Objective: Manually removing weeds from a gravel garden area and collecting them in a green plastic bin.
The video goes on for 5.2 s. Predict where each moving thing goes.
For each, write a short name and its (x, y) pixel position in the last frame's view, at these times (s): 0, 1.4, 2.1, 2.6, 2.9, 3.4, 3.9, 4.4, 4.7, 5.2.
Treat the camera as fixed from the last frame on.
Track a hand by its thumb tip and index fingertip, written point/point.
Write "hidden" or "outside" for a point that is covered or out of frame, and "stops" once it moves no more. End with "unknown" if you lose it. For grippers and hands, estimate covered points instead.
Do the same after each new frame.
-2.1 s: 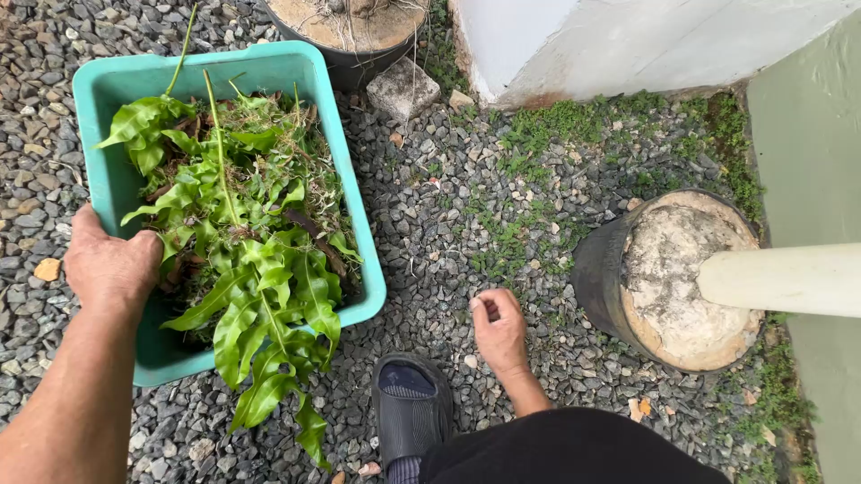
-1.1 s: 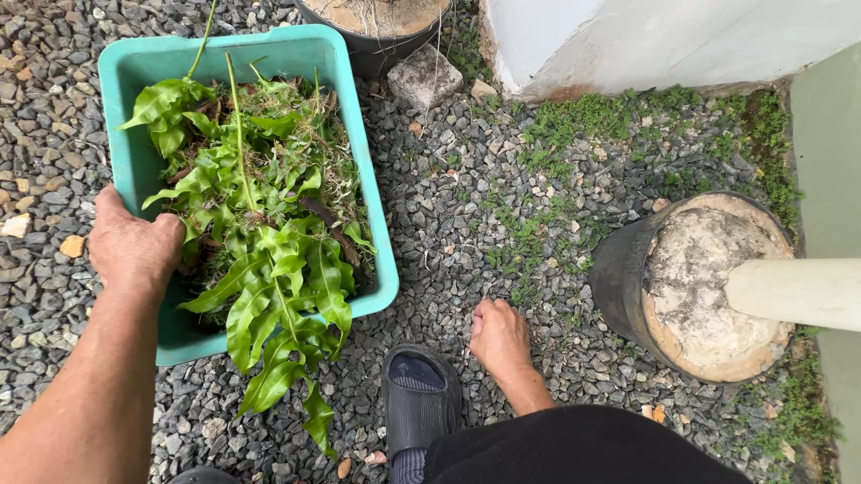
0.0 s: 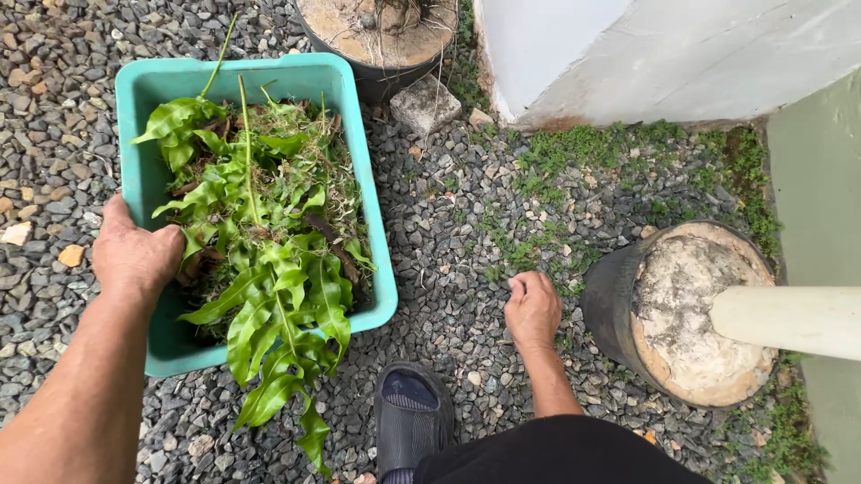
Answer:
green plastic bin: (256, 212) (295, 189) stops
small bunch of green weeds: (519, 286) (544, 267) (415, 214) hidden hidden hidden hidden hidden hidden hidden
left hand: (168, 234)/(134, 201) (450, 331)/(445, 307) (451, 325)/(464, 298) (451, 319)/(447, 306) (449, 322)/(445, 308) (449, 319)/(445, 306) stops
right hand: (514, 283)/(516, 283) (539, 264)/(543, 258) (427, 245)/(428, 205) (542, 282)/(552, 268) (546, 278)/(550, 268) (566, 271)/(567, 269) (489, 237)/(487, 228) (548, 286)/(556, 282) (569, 283)/(574, 285) (554, 288)/(560, 279)

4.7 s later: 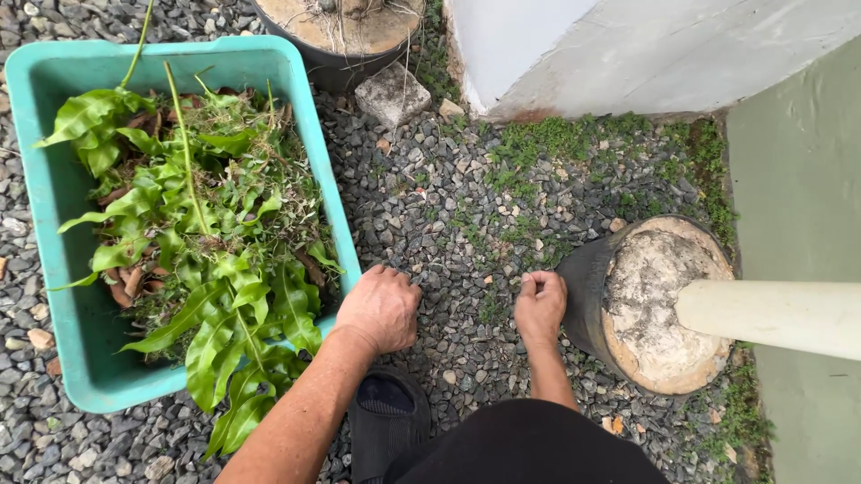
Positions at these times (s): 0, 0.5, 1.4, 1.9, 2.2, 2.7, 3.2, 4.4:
right hand: (525, 277)/(529, 279) (510, 283)/(516, 274) (492, 284)/(499, 281) (507, 286)/(512, 286) (490, 302)/(493, 289) (513, 299)/(517, 297) (502, 308)/(504, 304) (471, 318)/(480, 306)

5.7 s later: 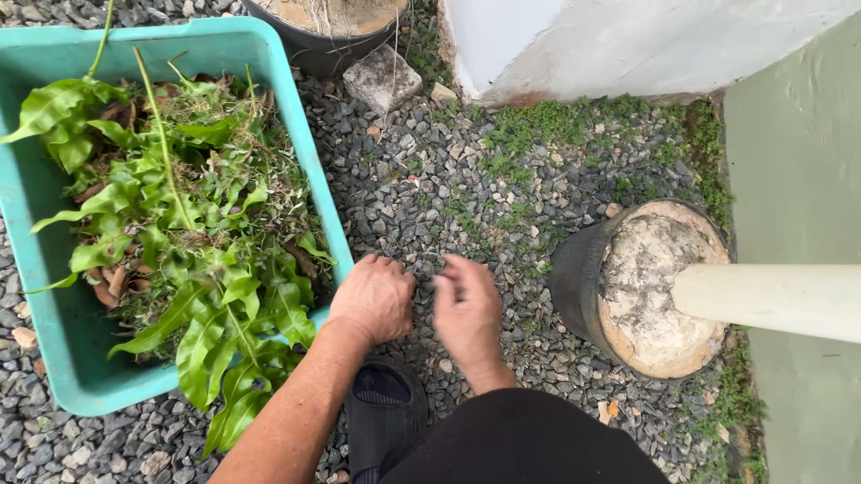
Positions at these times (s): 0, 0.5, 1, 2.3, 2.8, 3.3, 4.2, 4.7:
left hand: (402, 309)/(396, 295) (405, 305)/(397, 295) (407, 305)/(399, 293) (406, 308)/(400, 299) (406, 307)/(401, 300) (410, 307)/(406, 298) (412, 304)/(406, 294) (416, 304)/(416, 287)
right hand: (441, 280)/(447, 257) (487, 298)/(490, 301) (540, 329)/(551, 315) (535, 284)/(534, 276) (536, 261)/(540, 258) (542, 253)/(544, 252) (536, 264)/(538, 261) (397, 248)/(388, 229)

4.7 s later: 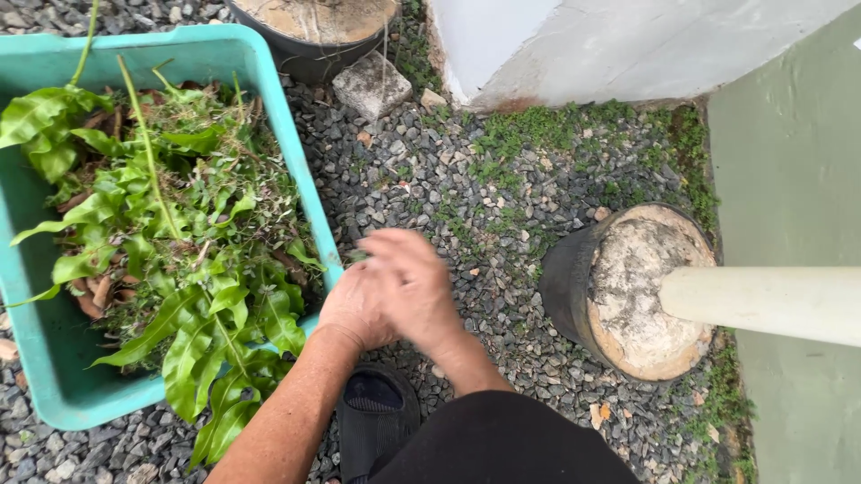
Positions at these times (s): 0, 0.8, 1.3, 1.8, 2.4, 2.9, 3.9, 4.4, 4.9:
right hand: (375, 263)/(364, 244) (502, 260)/(503, 258) (456, 228)/(460, 223) (454, 214)/(460, 207) (449, 222)/(451, 223) (435, 232)/(436, 218) (431, 255)/(437, 245) (422, 251)/(435, 237) (431, 256)/(442, 248)

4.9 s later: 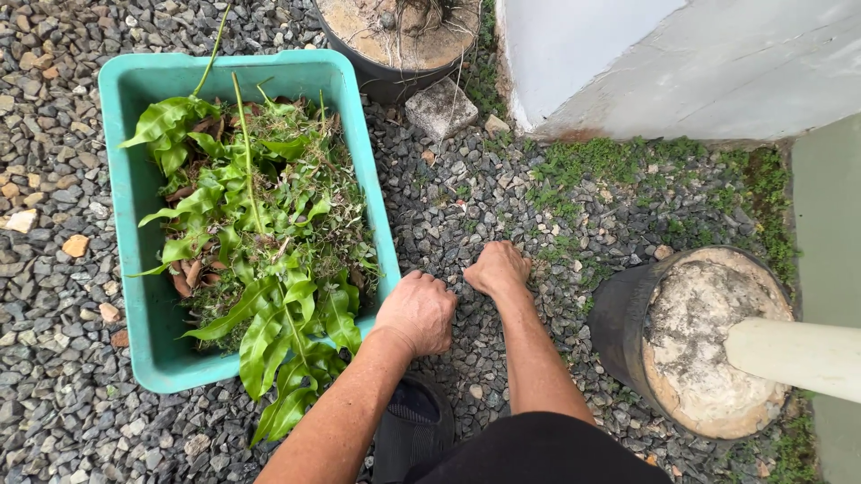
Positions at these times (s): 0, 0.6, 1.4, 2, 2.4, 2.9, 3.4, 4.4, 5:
right hand: (479, 275)/(490, 268) (497, 240)/(495, 228) (474, 234)/(472, 228) (494, 191)/(494, 187) (473, 204)/(476, 195) (497, 183)/(501, 182) (447, 204)/(451, 204) (463, 207)/(465, 212) (395, 253)/(396, 228)

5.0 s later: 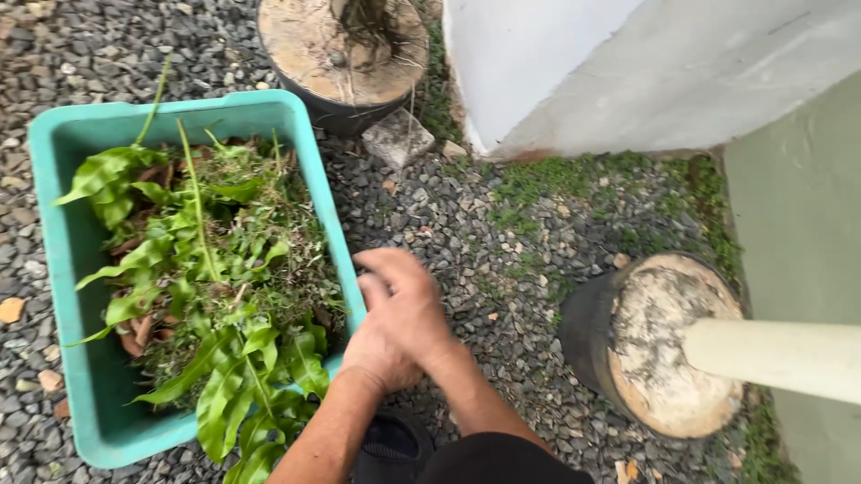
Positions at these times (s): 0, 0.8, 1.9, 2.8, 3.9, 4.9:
small tuft of green weeds: hidden (520, 275) (523, 278) (528, 283) (506, 280) (540, 262)
right hand: (363, 282)/(362, 257) (529, 283)/(533, 261) (510, 280)/(523, 278) (529, 277)/(528, 270) (497, 281)/(501, 274) (526, 256)/(528, 256)

